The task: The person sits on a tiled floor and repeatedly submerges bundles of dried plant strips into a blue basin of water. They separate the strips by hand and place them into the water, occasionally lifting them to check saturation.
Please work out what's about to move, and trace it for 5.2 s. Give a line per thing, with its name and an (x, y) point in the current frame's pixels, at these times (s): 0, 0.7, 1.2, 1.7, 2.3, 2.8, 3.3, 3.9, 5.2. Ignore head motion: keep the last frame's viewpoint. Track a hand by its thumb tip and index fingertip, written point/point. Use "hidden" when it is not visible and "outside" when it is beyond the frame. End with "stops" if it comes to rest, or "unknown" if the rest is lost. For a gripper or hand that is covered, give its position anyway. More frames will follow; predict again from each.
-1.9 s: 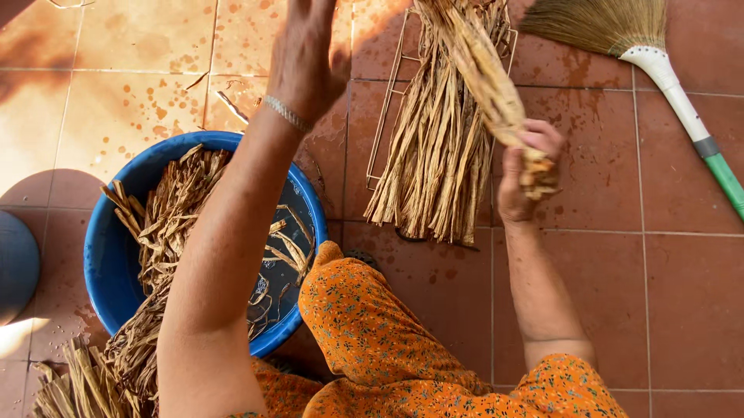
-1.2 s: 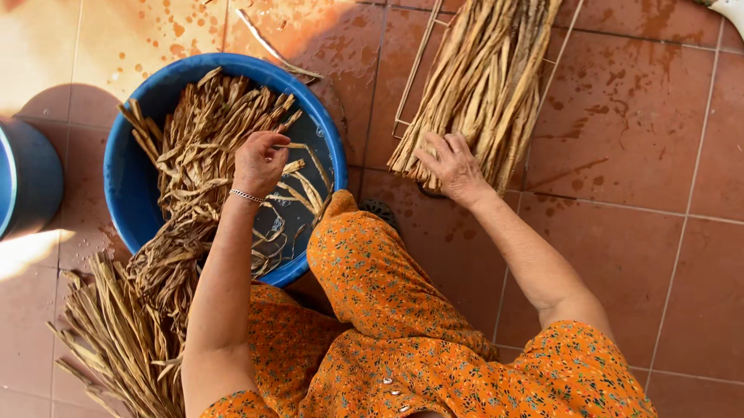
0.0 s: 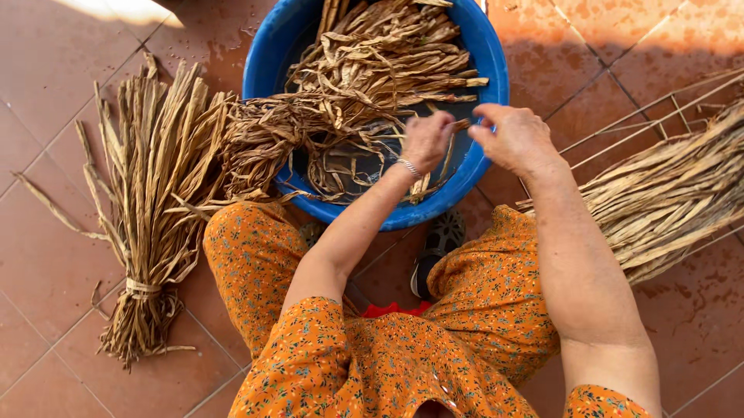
thin bunch of long wet plant strips: (451, 130) (465, 141) (512, 125) (541, 155) (531, 178) (523, 168) (527, 107) (455, 156) (451, 135)
left hand: (454, 127)/(452, 124) (470, 94)/(475, 112) (484, 133)/(484, 151) (452, 189)/(449, 192) (388, 200)/(390, 201) (352, 190)/(352, 193) (370, 178)/(358, 175) (393, 149)/(387, 141) (430, 101)/(441, 114)
right hand: (472, 130)/(480, 109) (479, 69)/(461, 83) (570, 31)/(549, 39) (677, 65)/(667, 63) outside/(737, 123) unknown

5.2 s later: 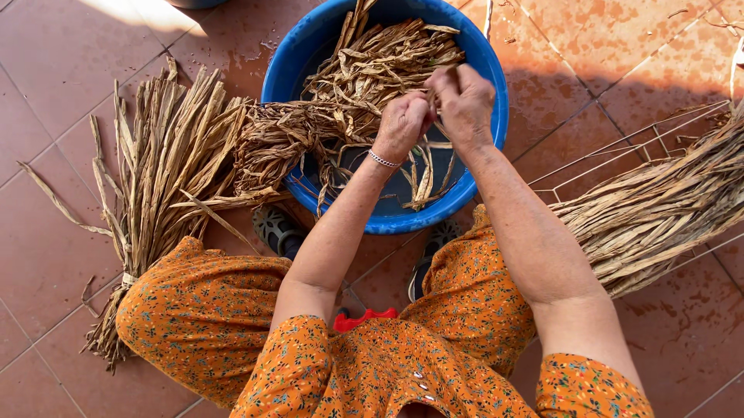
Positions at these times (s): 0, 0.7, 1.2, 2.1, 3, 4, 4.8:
thin bunch of long wet plant strips: (435, 116) (491, 114) (501, 127) (505, 120) (496, 93) (529, 123) (543, 144)
left hand: (423, 105)/(433, 118) (405, 176)/(408, 183) (362, 181)/(365, 187) (408, 187)/(412, 183) (483, 92)/(491, 90) (463, 161)/(463, 164) (401, 194)/(399, 196)
right hand: (441, 73)/(439, 81) (582, 44)/(564, 54) (663, 63)/(647, 65) (609, 53)/(597, 56) (497, 57)/(487, 70) (635, 57)/(618, 61) (717, 109)/(705, 111)

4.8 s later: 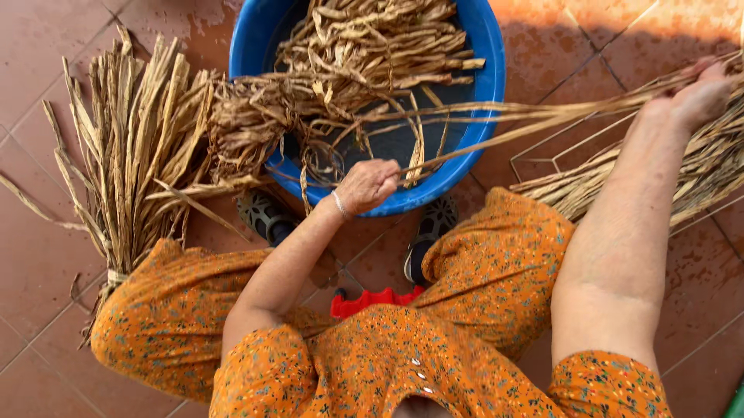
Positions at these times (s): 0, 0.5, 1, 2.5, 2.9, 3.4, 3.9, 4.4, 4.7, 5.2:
thin bunch of long wet plant strips: (541, 116) (537, 134) (540, 117) (487, 66) (514, 87) (534, 103) (540, 126) (548, 100) (537, 97) (487, 110)
left hand: (392, 179)/(391, 181) (358, 179)/(356, 179) (363, 164)/(370, 157) (458, 90)/(461, 108) (424, 143)/(425, 153) (398, 163)/(400, 170) (361, 169)/(363, 175) (399, 161)/(401, 158) (413, 161)/(409, 149) (411, 118)/(412, 109)

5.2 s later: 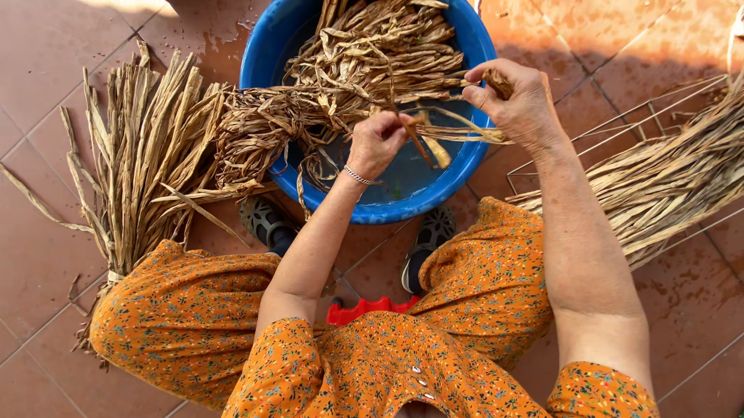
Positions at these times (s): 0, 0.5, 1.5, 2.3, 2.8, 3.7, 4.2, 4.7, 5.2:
thin bunch of long wet plant strips: (479, 125) (460, 108) (514, 99) (520, 121) (543, 127) (508, 91) (448, 132) (447, 147) (439, 172)
large tangled bundle of wet plant strips: (339, 91) (339, 91) (339, 91) (339, 91) (339, 91) (333, 94) (317, 85) (318, 84) (339, 89)
left hand: (407, 131)/(408, 122) (443, 87)/(450, 85) (446, 124)/(447, 124) (354, 148)/(354, 147) (351, 141)/(354, 141) (311, 168)/(289, 109) (294, 141)/(274, 125) (311, 168)/(312, 162) (323, 174)/(320, 161)
right hand: (465, 93)/(469, 79) (453, 74)/(446, 67) (619, 18)/(594, 29) (730, 57)/(718, 68) outside (590, 33)/(595, 40) (360, 122)/(362, 123) (346, 146)/(347, 143) (341, 188)/(344, 175)

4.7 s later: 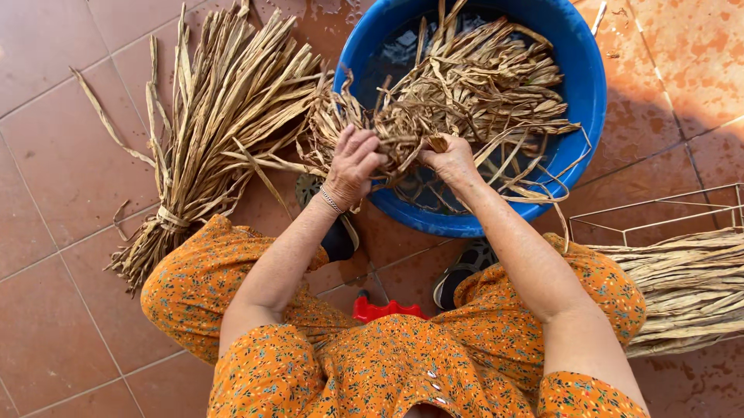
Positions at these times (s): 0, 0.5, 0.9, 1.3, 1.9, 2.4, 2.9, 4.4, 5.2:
thin bunch of long wet plant strips: (523, 180) (501, 199) (511, 189) (507, 179) (506, 172) (508, 172) (512, 173) (507, 181) (521, 187)
large tangled bundle of wet plant strips: (442, 107) (452, 116) (449, 113) (445, 115) (438, 118) (438, 120) (445, 119) (429, 131) (437, 127)
left hand: (374, 163)/(378, 159) (384, 172)/(385, 159) (377, 188)/(379, 154) (377, 190)/(385, 181) (394, 230)/(395, 220) (397, 253)/(396, 235) (394, 157)/(397, 147) (400, 168)/(401, 159) (395, 167)/(392, 164)
right hand: (416, 150)/(416, 145) (395, 187)/(401, 175) (414, 164)/(417, 152) (403, 165)/(409, 155) (403, 169)/(412, 156) (407, 167)/(412, 157) (414, 169)/(416, 166) (406, 176)/(411, 169) (401, 180)/(406, 170)

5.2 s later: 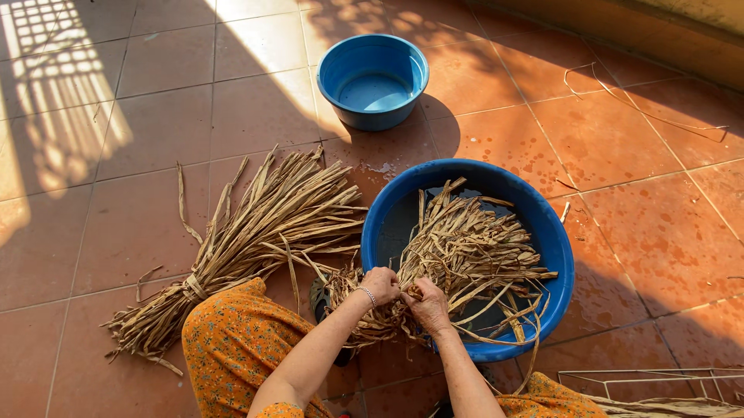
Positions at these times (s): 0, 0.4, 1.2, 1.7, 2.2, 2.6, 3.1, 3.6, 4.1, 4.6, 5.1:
left hand: (397, 287)/(395, 285) (376, 249)/(382, 253) (381, 268)/(377, 272) (399, 281)/(398, 267) (389, 262)/(380, 268) (395, 259)/(383, 253) (405, 280)/(407, 278) (398, 279)/(391, 278) (387, 262)/(384, 259) (400, 273)/(403, 269) (389, 283)/(385, 280)

